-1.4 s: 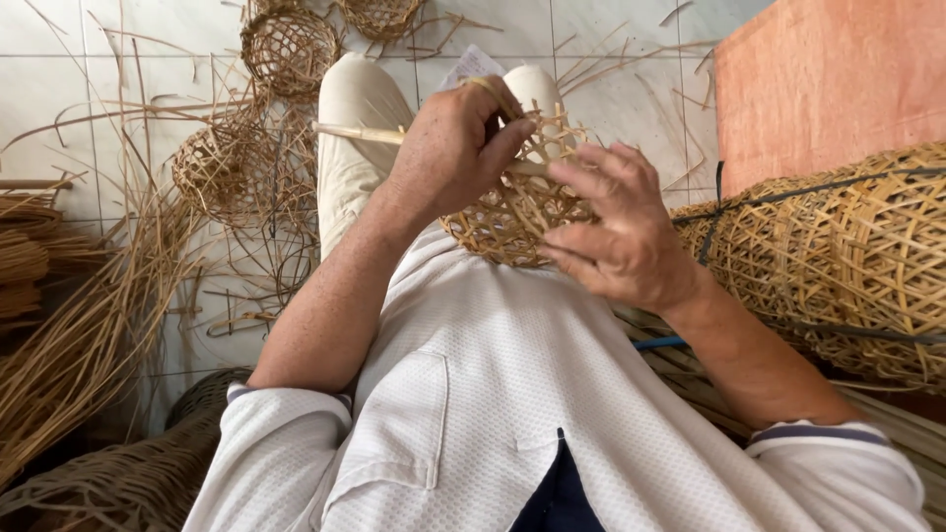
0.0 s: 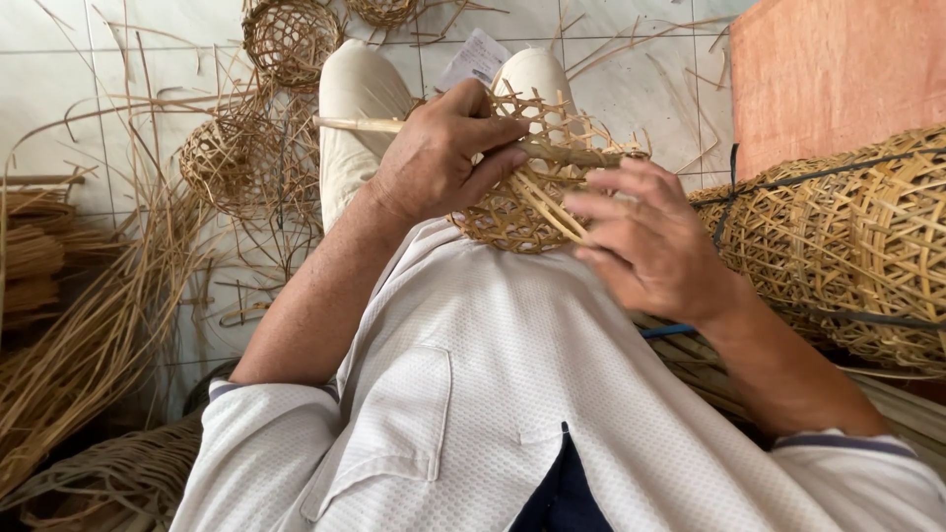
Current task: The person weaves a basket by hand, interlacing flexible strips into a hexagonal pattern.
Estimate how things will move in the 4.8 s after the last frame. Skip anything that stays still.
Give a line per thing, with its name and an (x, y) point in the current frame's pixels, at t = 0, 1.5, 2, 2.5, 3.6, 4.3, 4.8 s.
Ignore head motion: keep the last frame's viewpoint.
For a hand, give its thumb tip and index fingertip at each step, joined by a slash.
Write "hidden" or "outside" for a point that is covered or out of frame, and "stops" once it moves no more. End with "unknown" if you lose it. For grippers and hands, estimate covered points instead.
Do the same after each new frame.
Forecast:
small hexagonal-weave bamboo basket: (529, 180) (453, 93) hidden hidden (482, 194) (483, 197) (493, 177)
long thin bamboo binding strip: (550, 207) hidden hidden hidden (572, 307) (453, 162) (324, 84)
left hand: (524, 153)/(527, 125) (452, 7)/(450, 20) unknown

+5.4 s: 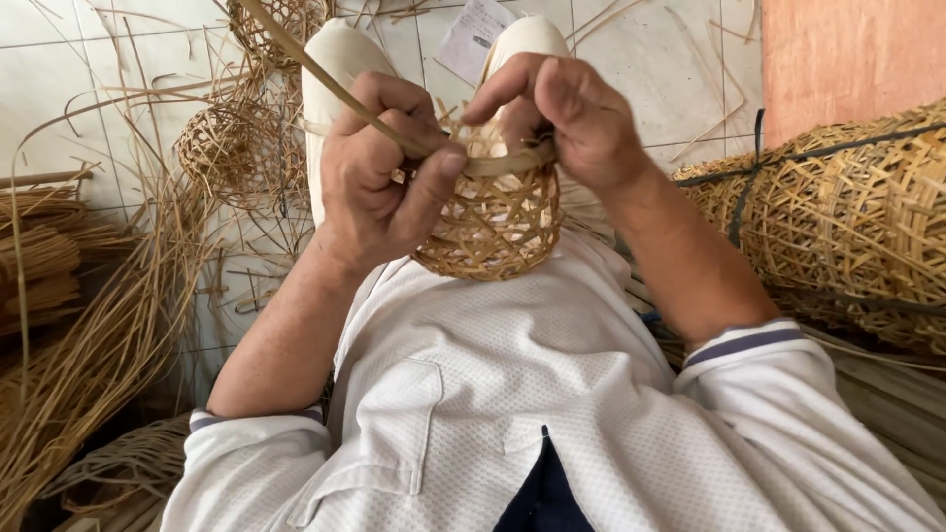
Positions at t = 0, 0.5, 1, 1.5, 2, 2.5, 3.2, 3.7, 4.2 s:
small hexagonal-weave bamboo basket: (488, 199) (474, 178) (487, 174) (485, 181) (486, 180) (498, 164) (494, 150) (517, 151) (518, 143)
long thin bamboo binding strip: (325, 81) (191, 132) (268, 72) (381, 69) (440, 56) (446, 119) (370, 176) (289, 257) (332, 208)
left hand: (454, 154)/(454, 154) (406, 173)/(384, 175) (439, 145)/(420, 158) (450, 110)/(440, 130) (479, 88)/(461, 117) (452, 184)/(469, 151) (448, 216)/(432, 221) (471, 192)/(486, 201) (487, 199)/(499, 199)
right hand: (561, 67)/(475, 115) (546, 98)/(467, 86) (573, 64)/(508, 108) (490, 145)/(490, 161) (512, 132)/(505, 134) (534, 204)/(548, 201) (526, 244)/(538, 225) (522, 284)/(542, 265) (533, 258)/(552, 243)

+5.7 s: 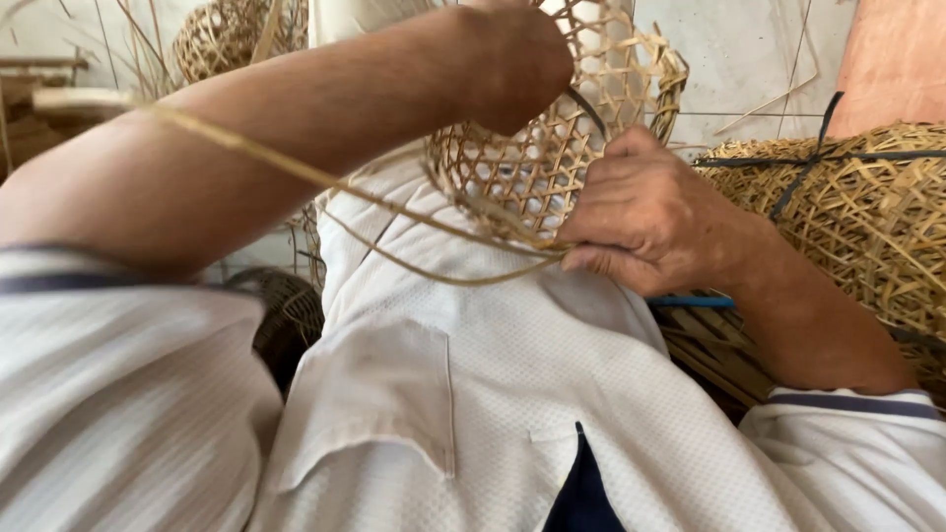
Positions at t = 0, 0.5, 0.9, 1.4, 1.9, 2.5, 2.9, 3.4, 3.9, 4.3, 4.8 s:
small hexagonal-weave bamboo basket: (554, 126) (556, 118) (546, 120) (548, 100) (555, 112) (561, 108) (557, 107) (559, 104) (555, 105) (549, 100) (546, 96)
long thin bamboo binding strip: (310, 174) (224, 251) (263, 170) (295, 171) (312, 190) (437, 128) (443, 106) (416, 90) (435, 94) (441, 87) (478, 88)
left hand: (517, 98)/(510, 103) (434, 233)/(434, 215) (485, 171)/(473, 169) (547, 190)/(590, 220) (526, 214)/(533, 214) (549, 248)/(589, 179) (558, 234)/(571, 193) (565, 214)/(587, 188) (569, 201)/(556, 198) (555, 205)/(568, 173) (561, 199)/(553, 178)
right hand: (556, 264)/(573, 248) (545, 279)/(570, 261) (561, 262)/(585, 246) (570, 242)/(580, 238) (572, 245)/(589, 229) (596, 223)/(581, 202) (593, 219)/(601, 212) (597, 209)/(601, 205) (590, 206)/(594, 201) (580, 196)/(583, 188) (583, 196)/(596, 162)

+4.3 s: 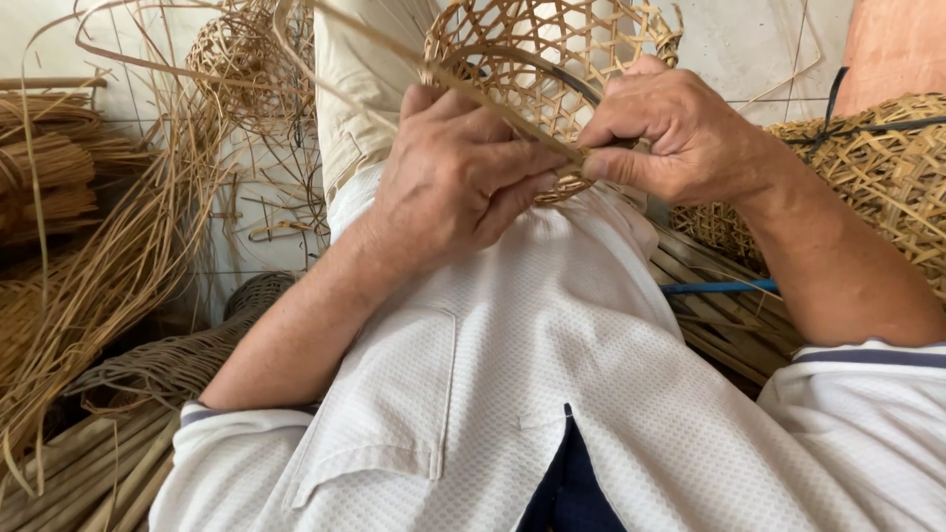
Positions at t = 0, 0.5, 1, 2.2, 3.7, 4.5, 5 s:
small hexagonal-weave bamboo basket: (547, 81) (543, 77) (550, 62) (547, 76) (558, 71) (566, 73) (555, 80)
long thin bamboo binding strip: (443, 77) (479, 77) (414, 77) (510, 70) (556, 45) (542, 43) (529, 57)
left hand: (556, 179)/(568, 149) (561, 169)/(553, 152) (541, 172)/(565, 145) (560, 144)/(564, 120) (573, 108)/(559, 87) (551, 124)/(517, 53) (532, 151)/(522, 95)
right hand: (581, 174)/(584, 168) (584, 176)/(597, 143) (577, 181)/(579, 151) (577, 159)/(570, 137) (596, 127)/(611, 107) (592, 129)/(573, 108) (589, 143)/(575, 123)

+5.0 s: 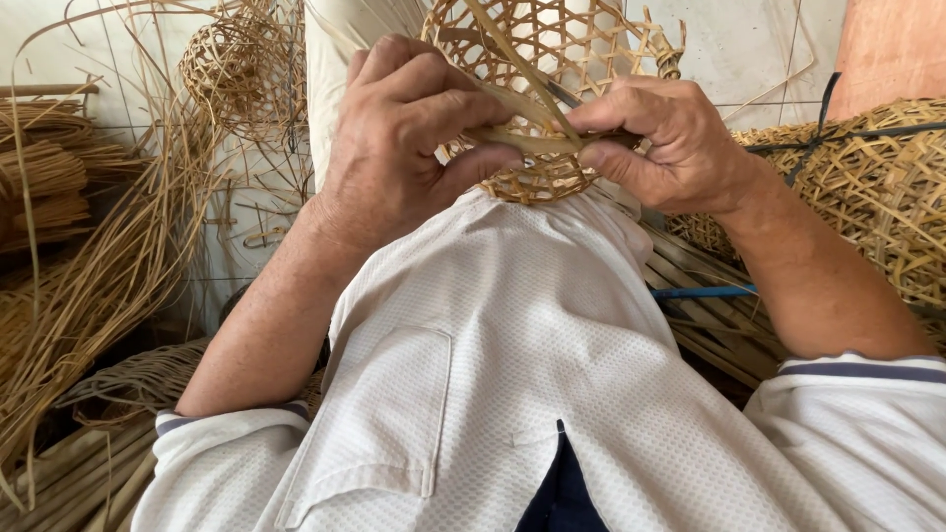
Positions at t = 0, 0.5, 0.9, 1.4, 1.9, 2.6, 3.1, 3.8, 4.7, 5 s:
small hexagonal-weave bamboo basket: (547, 92) (550, 96) (561, 96) (571, 100) (576, 101) (572, 106) (580, 98) (574, 102) (578, 98) (578, 90)
long thin bamboo binding strip: (520, 66) (531, 73) (556, 66) (546, 71) (535, 78) (511, 86) (531, 80) (497, 78) (535, 70) (546, 50)
left hand: (523, 165)/(513, 108) (466, 161)/(438, 100) (500, 155)/(489, 96) (501, 173)/(487, 112) (508, 184)/(521, 136) (511, 187)/(502, 162) (543, 180)/(569, 146) (571, 183)/(529, 161) (559, 156)/(585, 98) (604, 129)/(636, 116)
right hand: (582, 154)/(568, 132) (595, 167)/(587, 145) (612, 167)/(597, 140) (620, 183)/(615, 162) (628, 191)/(618, 171) (623, 190)/(609, 169) (626, 186)/(612, 163) (609, 187)/(594, 163) (606, 177)/(591, 156) (617, 159)/(610, 146)

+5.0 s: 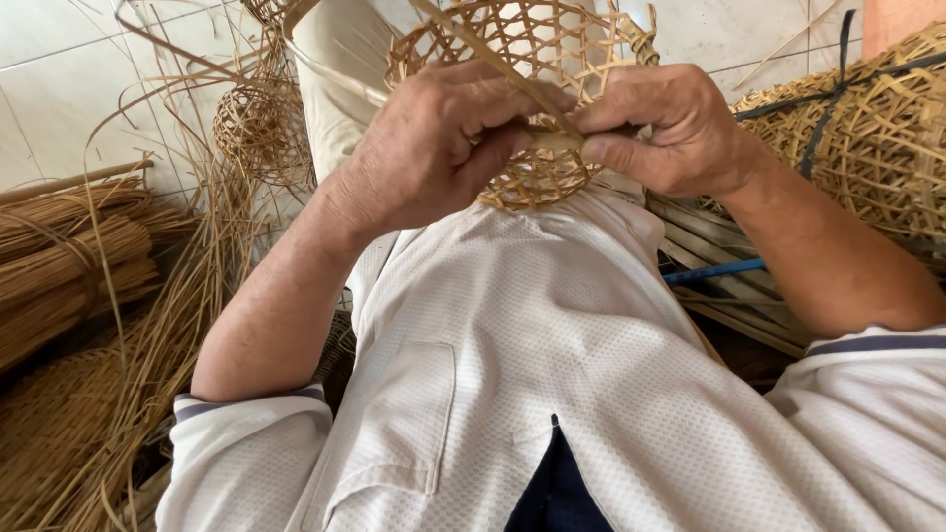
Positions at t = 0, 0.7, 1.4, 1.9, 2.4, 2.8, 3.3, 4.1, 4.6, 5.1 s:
small hexagonal-weave bamboo basket: (525, 96) (530, 135) (538, 142) (547, 139) (548, 141) (564, 135) (568, 133) (553, 139) (538, 143) (535, 144)
long thin bamboo binding strip: (495, 62) (502, 37) (490, 5) outside outside (491, 4) outside (534, 39) hidden hidden
left hand: (543, 130)/(574, 112) (535, 125)/(548, 106) (575, 147)/(565, 113) (568, 143)/(540, 125) (566, 156)/(537, 130) (539, 162)/(531, 134) (547, 154)/(546, 119) (559, 154)/(541, 80) (560, 162)/(543, 133) (540, 171)/(507, 102)
right hand: (585, 151)/(576, 140) (590, 133)/(585, 113) (587, 144)/(588, 147) (614, 102)/(566, 122) (607, 140)/(600, 133) (686, 66)/(643, 46) (631, 143)/(618, 99) (585, 141)/(594, 148) (573, 152)/(582, 154) (576, 147)/(536, 139)

